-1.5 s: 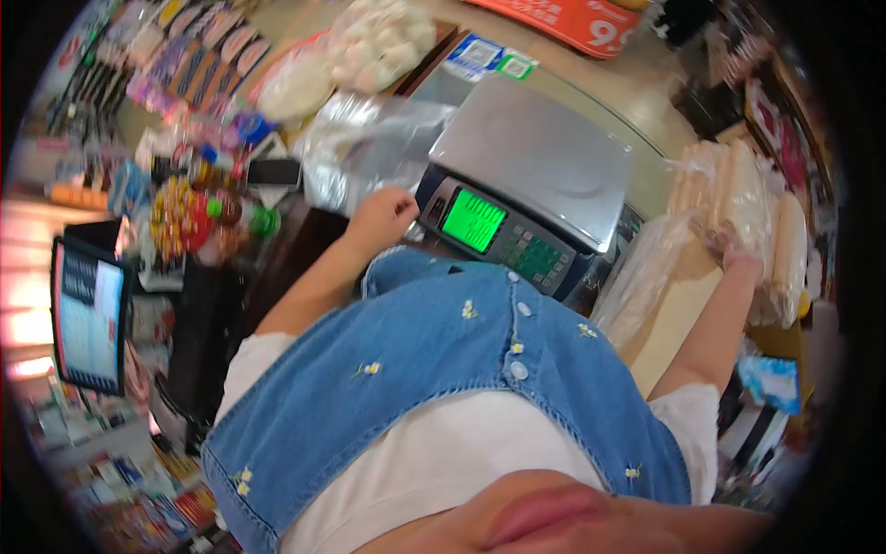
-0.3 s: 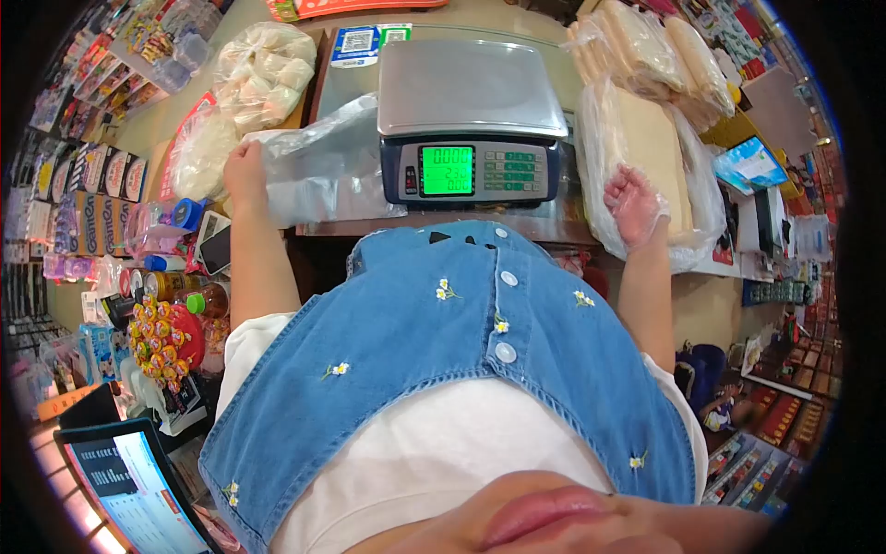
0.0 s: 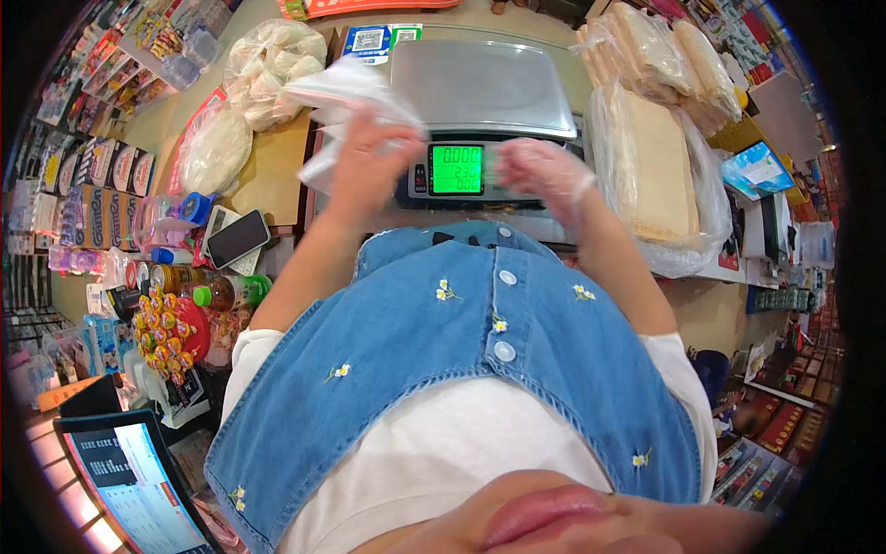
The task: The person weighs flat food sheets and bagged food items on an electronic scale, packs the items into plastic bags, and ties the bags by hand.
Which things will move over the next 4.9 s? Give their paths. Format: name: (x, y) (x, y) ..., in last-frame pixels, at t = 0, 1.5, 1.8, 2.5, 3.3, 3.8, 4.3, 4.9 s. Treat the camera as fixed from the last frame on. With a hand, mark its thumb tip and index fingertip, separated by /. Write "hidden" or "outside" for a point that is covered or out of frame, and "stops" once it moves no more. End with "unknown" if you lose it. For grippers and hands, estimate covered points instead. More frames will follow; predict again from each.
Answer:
clear plastic bag: (353, 111) (441, 143) (443, 138) (431, 142) (501, 127) (475, 155) (500, 89) (503, 108)
clear plastic bag: hidden hidden hidden hidden (266, 149) (268, 188) stops
left hand: (408, 150)/(404, 142) (457, 152)/(462, 160) (459, 153)/(460, 155) (378, 129)/(390, 129) (289, 125)/(253, 108) (414, 101)/(423, 85) (381, 138)/(379, 123) (480, 137)/(463, 97)
right hand: (517, 150)/(506, 155) (479, 171)/(485, 175) (484, 169)/(489, 175) (508, 147)/(515, 158) (603, 82)/(586, 78) (571, 99)/(571, 86) (604, 144)/(596, 129) (640, 201)/(652, 165)

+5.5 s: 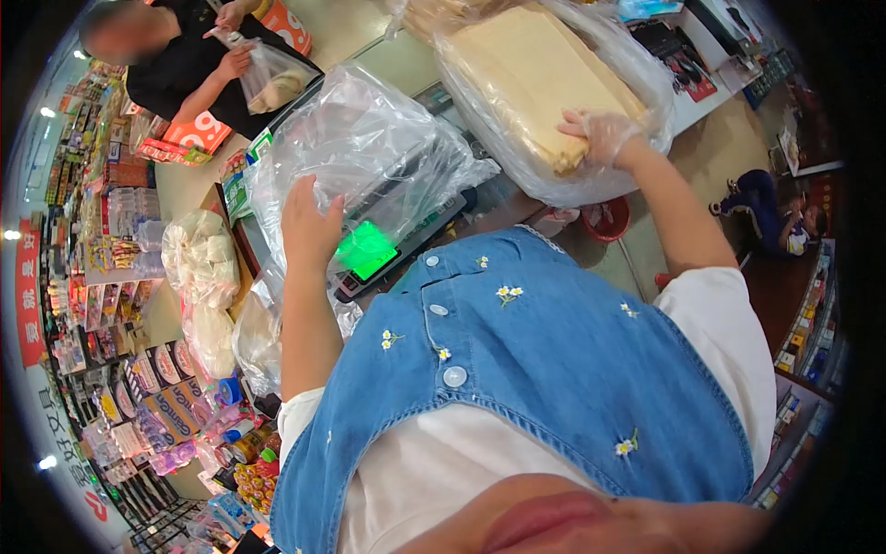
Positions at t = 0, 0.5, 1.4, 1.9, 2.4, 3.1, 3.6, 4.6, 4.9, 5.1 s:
thick stack of tofu sheets: (533, 83) (534, 80) outside (339, 155) (347, 166) stops
thin batch of tofu sheets: hidden hidden (514, 83) (514, 83) (514, 83) (514, 83) (529, 97) (536, 56) outside outside
left hand: (339, 202)/(311, 180) (325, 247)/(309, 227) (332, 233)/(290, 199) (276, 264)/(267, 246) (278, 256)/(250, 249) (272, 278)/(251, 271) (278, 283)/(264, 274) (271, 270)/(260, 260) (289, 257)/(274, 243) (318, 247)/(298, 223)
right hand: (583, 158)/(563, 122) (572, 121)/(593, 112) unknown

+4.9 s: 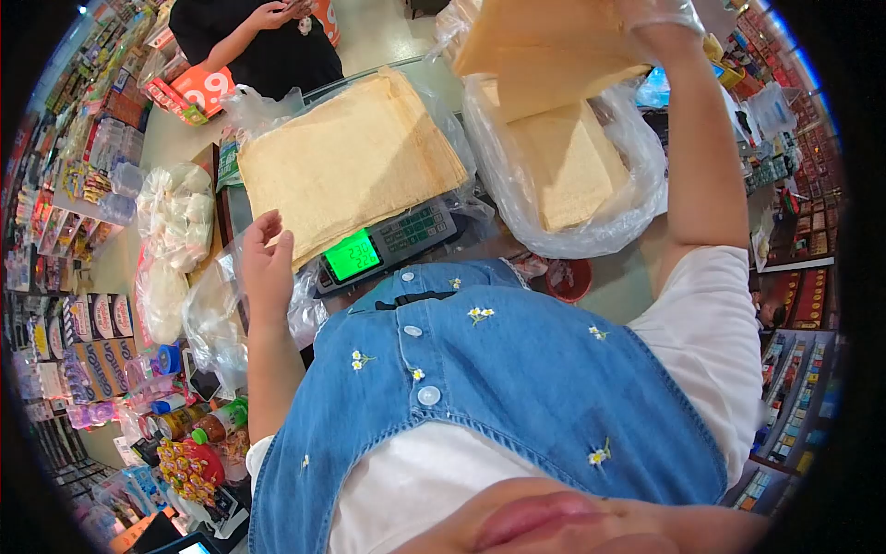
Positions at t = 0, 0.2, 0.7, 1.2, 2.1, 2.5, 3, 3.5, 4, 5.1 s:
thin batch of tofu sheets: (547, 48) (521, 32) (337, 156) (349, 168) (349, 168) (349, 168) (349, 168) (349, 168) (349, 168) hidden
tofu sheet: hidden hidden (527, 115) (527, 115) (543, 149) (550, 146) (558, 140) (550, 133) (564, 76) (339, 170)
left hand: (284, 233)/(273, 214) (317, 231)/(303, 203) (253, 221)/(248, 203) (257, 233)/(238, 217) (247, 268)/(230, 253) (250, 266)/(238, 252) (266, 258)/(253, 244) (263, 261)/(254, 246) (374, 211)/(376, 187) (242, 198)/(209, 187)
right hand: outside outside (405, 83)/(408, 86) (441, 99)/(459, 76) (550, 172)/(559, 172) (569, 160)/(576, 163) (516, 134)/(524, 130) (581, 117)/(581, 112) (598, 26)/(585, 13) (440, 90)/(457, 72)

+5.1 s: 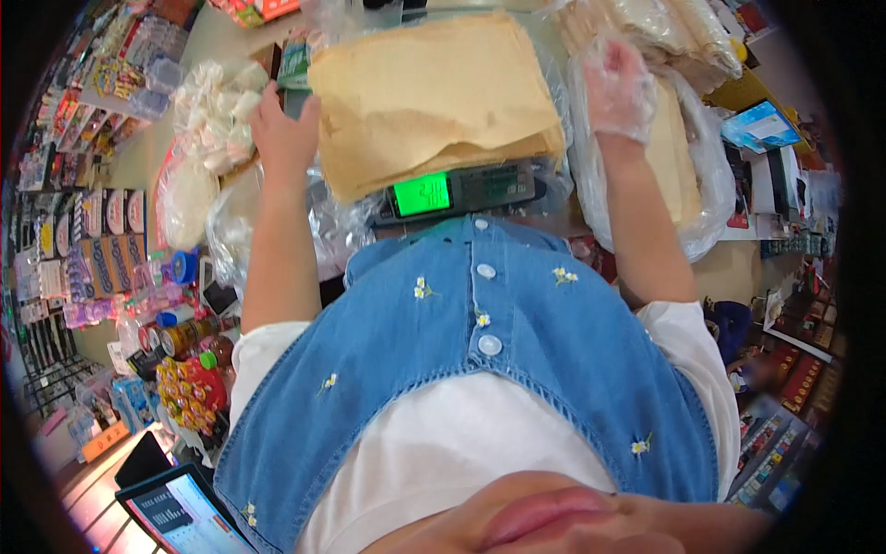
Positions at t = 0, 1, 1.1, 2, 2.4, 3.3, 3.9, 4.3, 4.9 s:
clear plastic bag: (556, 169) hidden hidden (466, 70) (415, 71) (456, 92) (411, 150) (426, 114) (478, 93)
thick stack of tofu sheets: (443, 163) (444, 115) (447, 115) (528, 132) (627, 110) (513, 235) (433, 145) (438, 84) (438, 84)
left hand: (316, 104)/(275, 85) (342, 116)/(357, 110) (346, 125)/(360, 118) (494, 79)/(497, 89) (299, 101)/(322, 103) (360, 96)/(382, 67) (350, 333)/(376, 303) (360, 327)/(374, 320) (523, 133)/(537, 106)
right hand: (584, 59)/(601, 48) (544, 74)/(536, 72) (545, 92)/(523, 91) (568, 125)/(546, 123) (664, 136)/(631, 104) (585, 212)/(526, 204) (497, 129)/(433, 123) (486, 137)/(473, 133) (626, 241)/(675, 192)

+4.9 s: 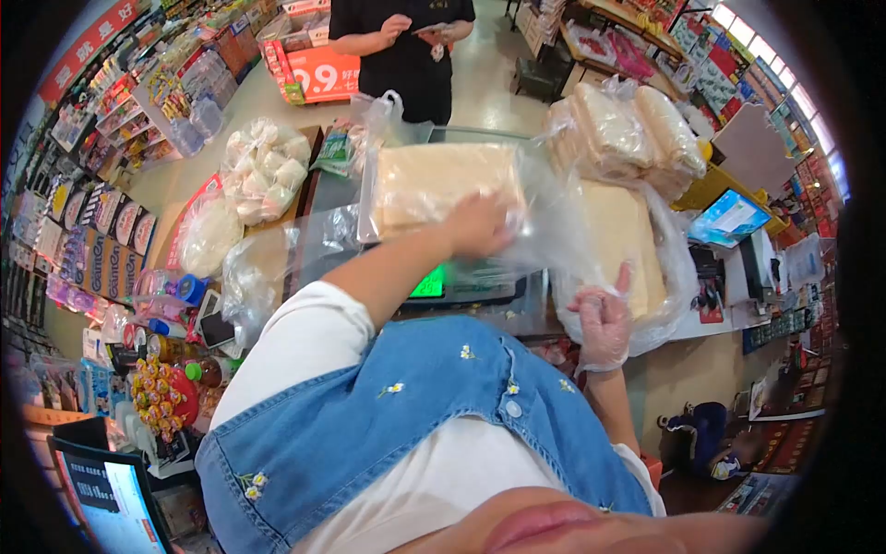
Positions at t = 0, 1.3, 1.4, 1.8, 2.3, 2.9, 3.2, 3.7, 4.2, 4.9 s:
clear plastic bag: (478, 201) (467, 208) (466, 208) (458, 200) (454, 188) (463, 186) (458, 189) (458, 185) (460, 189) (476, 190)
left hand: (509, 233)/(521, 212) (475, 242)/(481, 240) (460, 233)/(460, 236) (414, 184)/(405, 184) (448, 223)/(449, 214) (428, 181)/(422, 200) (457, 238)/(456, 226) (469, 251)/(476, 250) (455, 254)/(461, 252) (464, 230)/(460, 229)
right hand: (583, 304)/(623, 264) (494, 255)/(490, 247) (501, 251)/(497, 243) (519, 219)/(513, 203) (477, 217)/(467, 191) (534, 197)/(527, 236) (532, 214)/(525, 225) (439, 235)/(432, 216) (468, 243)/(455, 239) (494, 246)/(498, 244)

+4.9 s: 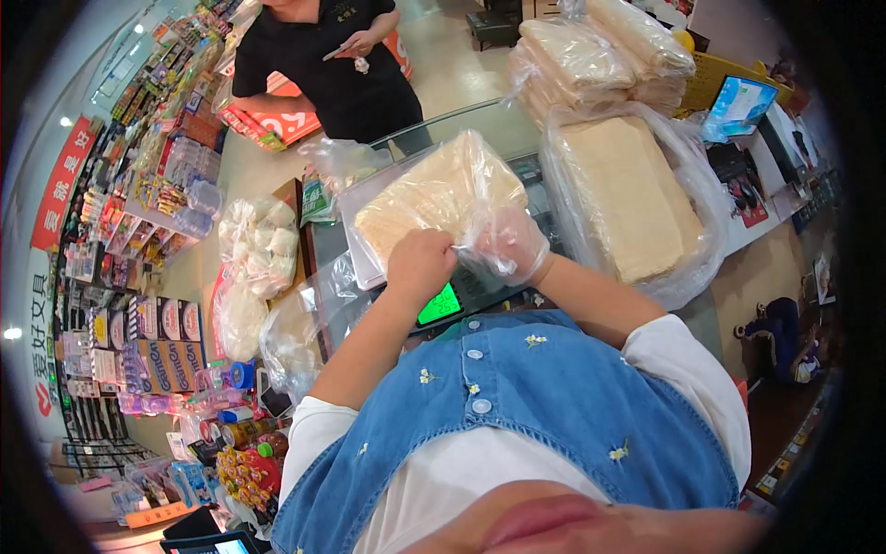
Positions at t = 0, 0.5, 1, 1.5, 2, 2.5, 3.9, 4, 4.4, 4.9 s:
clear plastic bag: (443, 205) (485, 219) (496, 101) (575, 43) (558, 46) (558, 46) hidden hidden hidden hidden
thick stack of tofu sheets: (440, 201) (483, 220) (494, 104) (575, 44) (558, 46) (558, 46) hidden hidden hidden hidden
small plastic bag of buns: (339, 163) (339, 163) (339, 163) (339, 163) (352, 160) (326, 113) (414, 191) stops
left hand: (447, 251)/(445, 249) (445, 232)/(440, 228) (511, 217)/(486, 155) (407, 255)/(382, 219) (343, 156)/(308, 148) (271, 68)/(282, 70) (478, 314)/(482, 277) (480, 315)/(485, 277) (497, 319)/(499, 282) (496, 337)/(494, 337)
right hand: (485, 255)/(488, 251) (510, 241)/(509, 233) (567, 157)/(528, 147) (603, 53)/(594, 55) (628, 153)/(613, 156) (652, 218)/(634, 219) (637, 305)/(618, 307) (639, 312)/(620, 315) (650, 324)/(634, 324) (595, 303)/(581, 306)

